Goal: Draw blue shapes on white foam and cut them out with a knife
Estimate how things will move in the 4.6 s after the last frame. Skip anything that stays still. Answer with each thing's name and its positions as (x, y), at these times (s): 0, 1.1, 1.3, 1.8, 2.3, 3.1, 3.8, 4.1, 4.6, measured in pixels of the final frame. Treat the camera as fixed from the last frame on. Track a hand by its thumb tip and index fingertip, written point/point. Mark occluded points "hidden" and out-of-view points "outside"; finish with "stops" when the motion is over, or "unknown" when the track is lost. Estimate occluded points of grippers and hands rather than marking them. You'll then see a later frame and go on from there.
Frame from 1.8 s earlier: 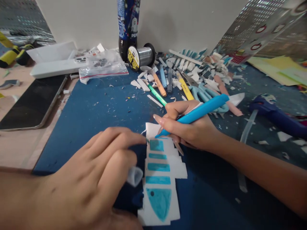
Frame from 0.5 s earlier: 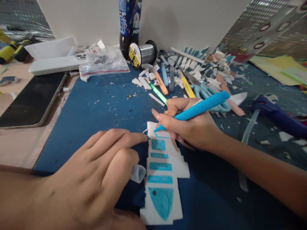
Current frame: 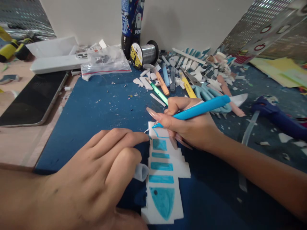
blue marker pen: (194, 112) (200, 113) (203, 115) (211, 117) (211, 117) (222, 115) (224, 115) (222, 118) (220, 120)
translucent marker cap: (141, 172) (141, 171) (140, 172) (139, 173) (139, 173) (136, 174) stops
left hand: (157, 227)/(135, 169) (159, 229)/(134, 171) (157, 225)/(133, 170) (156, 223)/(135, 167) (153, 223)/(133, 166) (150, 211)/(133, 166) (146, 205)/(136, 166) stops
right hand: (151, 114)/(178, 124) (158, 114)/(188, 124) (159, 115)/(191, 126) (165, 118)/(193, 131) (164, 119)/(192, 132) (176, 112)/(208, 125) (174, 113)/(209, 126) (173, 116)/(209, 128) (171, 121)/(208, 132)

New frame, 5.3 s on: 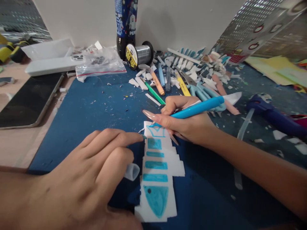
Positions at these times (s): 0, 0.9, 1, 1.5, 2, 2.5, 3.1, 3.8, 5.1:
left hand: (144, 216)/(125, 172) (142, 213)/(125, 171) (143, 209)/(126, 171) (148, 212)/(127, 171) (145, 213)/(124, 173) (143, 210)/(126, 172) (145, 209)/(129, 170) (142, 203)/(135, 172) (145, 214)/(126, 171)
right hand: (151, 117)/(175, 122) (151, 116)/(181, 122) (152, 116)/(181, 122) (153, 113)/(182, 120) (152, 116)/(182, 122) (149, 118)/(177, 124) (148, 121)/(174, 122) (150, 116)/(177, 122) (156, 122)/(185, 126)

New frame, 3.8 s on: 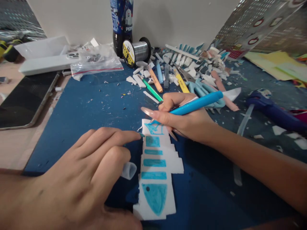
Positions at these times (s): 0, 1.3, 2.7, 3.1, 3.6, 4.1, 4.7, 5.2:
blue marker pen: (189, 107) (191, 112) (211, 122) (215, 120) (216, 120) (216, 119) (219, 119) (215, 124)
left hand: (140, 201)/(132, 171) (144, 212)/(124, 170) (142, 209)/(125, 170) (141, 204)/(126, 168) (142, 208)/(124, 168) (142, 206)/(125, 170) (141, 213)/(126, 169) (133, 220)/(123, 170)
right hand: (148, 113)/(176, 119) (154, 120)/(183, 123) (162, 117)/(195, 130) (165, 118)/(200, 131) (165, 117)/(199, 132) (166, 117)/(202, 129) (168, 113)/(201, 126) (165, 117)/(202, 129)

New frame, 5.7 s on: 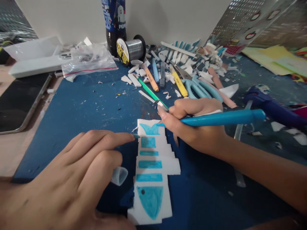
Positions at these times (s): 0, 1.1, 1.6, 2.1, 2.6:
blue marker pen: (213, 119) (212, 119) (225, 103) (195, 135) (223, 122)
translucent marker cap: (119, 176) (119, 173) (113, 134) (121, 136) (114, 132)
left hand: (130, 214)/(119, 170) (133, 217)/(118, 171) (140, 198)/(121, 144) (131, 168)/(116, 156) (133, 184)/(121, 145)
right hand: (161, 113)/(197, 127) (160, 115)/(198, 129) (174, 100)/(196, 115) unknown

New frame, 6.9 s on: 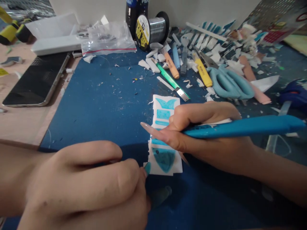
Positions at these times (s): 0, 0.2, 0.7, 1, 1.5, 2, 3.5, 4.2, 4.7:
left hand: (115, 198)/(129, 191) (144, 190)/(137, 202) (138, 191)/(140, 200) unknown
right hand: (156, 129)/(196, 144) (156, 128)/(192, 147) (163, 126)/(207, 144) (170, 120)/(205, 150) unknown

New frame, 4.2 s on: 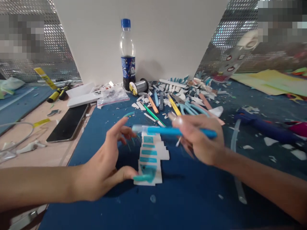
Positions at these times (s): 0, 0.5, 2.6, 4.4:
blue marker pen: (177, 132) (182, 104) (160, 106) (160, 106)
translucent marker cap: (139, 129) hidden (157, 96) (157, 96)
white foam piece with blue fish drawing: (151, 157) (151, 157) (148, 138) (142, 148)
green utility knife: (153, 114) (153, 114) (205, 105) hidden
left hand: (135, 168)/(129, 118) (143, 176)/(140, 129) (139, 159)/(138, 130) (131, 182)/(139, 122)
right hand: (173, 119)/(192, 143) (173, 106)/(173, 102) (200, 101)/(208, 106) unknown

